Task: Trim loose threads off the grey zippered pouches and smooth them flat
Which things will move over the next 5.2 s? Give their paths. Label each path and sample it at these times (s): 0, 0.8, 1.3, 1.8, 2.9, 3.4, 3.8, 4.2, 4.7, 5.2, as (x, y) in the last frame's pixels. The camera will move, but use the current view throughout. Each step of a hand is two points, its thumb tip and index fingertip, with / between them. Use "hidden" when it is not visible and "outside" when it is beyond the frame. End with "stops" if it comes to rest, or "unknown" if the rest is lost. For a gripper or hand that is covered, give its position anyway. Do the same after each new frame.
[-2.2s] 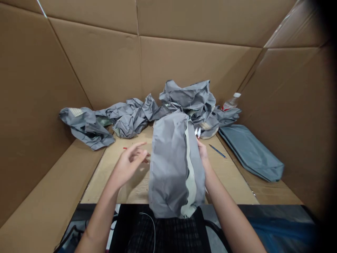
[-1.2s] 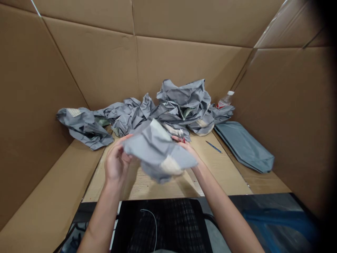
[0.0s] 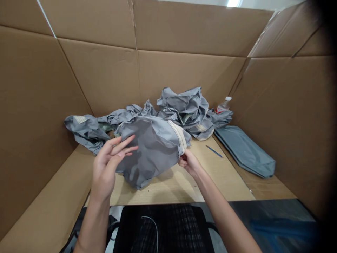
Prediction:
grey zippered pouch: (152, 149) (142, 166) (128, 162) (124, 157) (117, 155) (118, 155) (141, 162) (150, 178) (142, 168) (140, 173)
left hand: (124, 149)/(123, 141) (103, 156)/(114, 156) (98, 171)/(99, 167) (93, 167)/(93, 157) (86, 164)/(89, 150) (56, 167)/(77, 155) (141, 167)/(129, 162) (146, 172)/(133, 176) (142, 177)/(133, 189) (139, 173)/(128, 185)
right hand: (177, 148)/(183, 155) (174, 158)/(173, 155) (185, 158)/(186, 160) (187, 158)/(189, 159) (163, 145)/(165, 131) (165, 151)/(166, 144) (159, 162)/(162, 167) (158, 171)/(170, 172) (159, 172)/(164, 172) (150, 194)/(152, 182)

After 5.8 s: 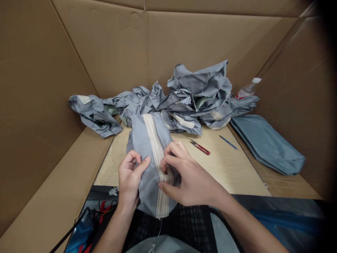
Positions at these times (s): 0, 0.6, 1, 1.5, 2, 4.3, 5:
grey zippered pouch: (152, 163) (133, 151) (144, 164) (146, 166) (150, 174) (150, 165) (159, 157)
left hand: (152, 156)/(139, 165) (135, 159)/(125, 174) (139, 159)/(125, 173) (142, 163)/(125, 173) (145, 160)/(139, 163) (131, 223)/(139, 216) (154, 176)/(168, 172)
right hand: (164, 182)/(166, 174) (164, 173)/(158, 166) (160, 183)/(152, 180) (165, 192)/(163, 177) (163, 180)/(166, 173) (140, 227)/(152, 227) (172, 173)/(171, 173)

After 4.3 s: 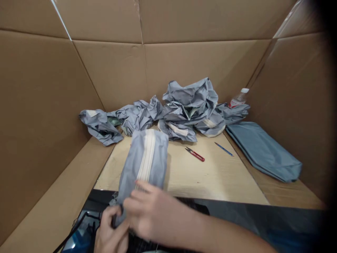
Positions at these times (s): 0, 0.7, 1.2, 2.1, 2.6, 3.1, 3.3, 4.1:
grey zippered pouch: (143, 169) (150, 161) (148, 164) (147, 162) (146, 153) (149, 159) (149, 162) (151, 167)
left hand: (123, 225)/(132, 219) (145, 178)/(158, 175) (145, 175)/(146, 176) (143, 177)/(150, 179) (149, 173)/(158, 164) (143, 173)/(147, 174) (137, 172)/(140, 175) (130, 179)/(134, 183)
right hand: (126, 219)/(138, 222) (160, 175)/(160, 175) (161, 169)/(163, 172) (155, 177)/(157, 179) (159, 167)/(159, 171) (161, 167)/(158, 173) (164, 167)/(163, 174) (162, 179)/(164, 183)

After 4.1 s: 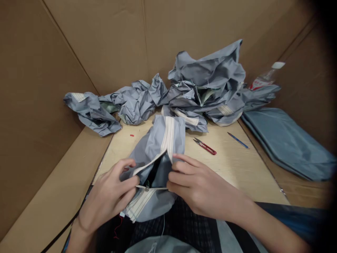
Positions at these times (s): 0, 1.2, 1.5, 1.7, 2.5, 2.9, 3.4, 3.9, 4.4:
grey zippered pouch: (155, 167) (154, 163) (156, 162) (158, 161) (159, 164) (161, 162) (162, 159) stops
left hand: (130, 181)/(135, 185) (129, 169)/(133, 175) (143, 178)/(143, 174) (141, 177)/(144, 171) (128, 169)/(139, 158) (128, 173)/(141, 161) (138, 182)/(156, 167) (137, 181)/(154, 166) (134, 177)/(146, 163)
right hand: (171, 185)/(173, 189) (175, 190)/(177, 197) (172, 191)/(173, 198) (167, 193)/(170, 200) (167, 193)/(173, 203) (169, 197)/(174, 208) (142, 205)/(141, 209) stops

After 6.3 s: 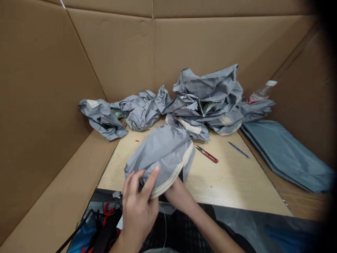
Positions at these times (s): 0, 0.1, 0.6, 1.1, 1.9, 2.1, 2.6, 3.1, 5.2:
grey zippered pouch: (160, 160) (159, 159) (155, 169) (156, 165) (160, 178) (159, 186) (155, 191) (157, 189) (182, 186)
left hand: (149, 185)/(157, 170) (144, 182)/(155, 166) (131, 164)/(128, 171) (124, 162)/(126, 155) (130, 130)/(137, 131) (142, 130)/(143, 135) (141, 137)/(147, 135) (148, 140)/(152, 135) (174, 132)/(168, 131)
right hand: (156, 176)/(149, 164) (162, 180)/(154, 173) (182, 172)/(187, 185) (191, 144)/(188, 139) (201, 138)/(200, 139) (198, 138)/(186, 125) (193, 135)/(189, 138) (192, 138)/(193, 142) (216, 144)/(220, 148)

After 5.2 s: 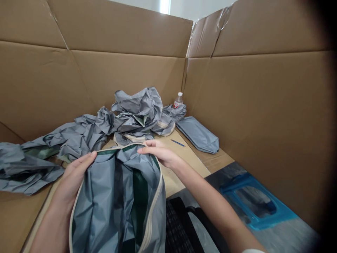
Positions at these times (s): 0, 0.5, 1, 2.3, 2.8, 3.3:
grey zippered pouch: (118, 200) (123, 205) (126, 208) (127, 174) (118, 189) (117, 203)

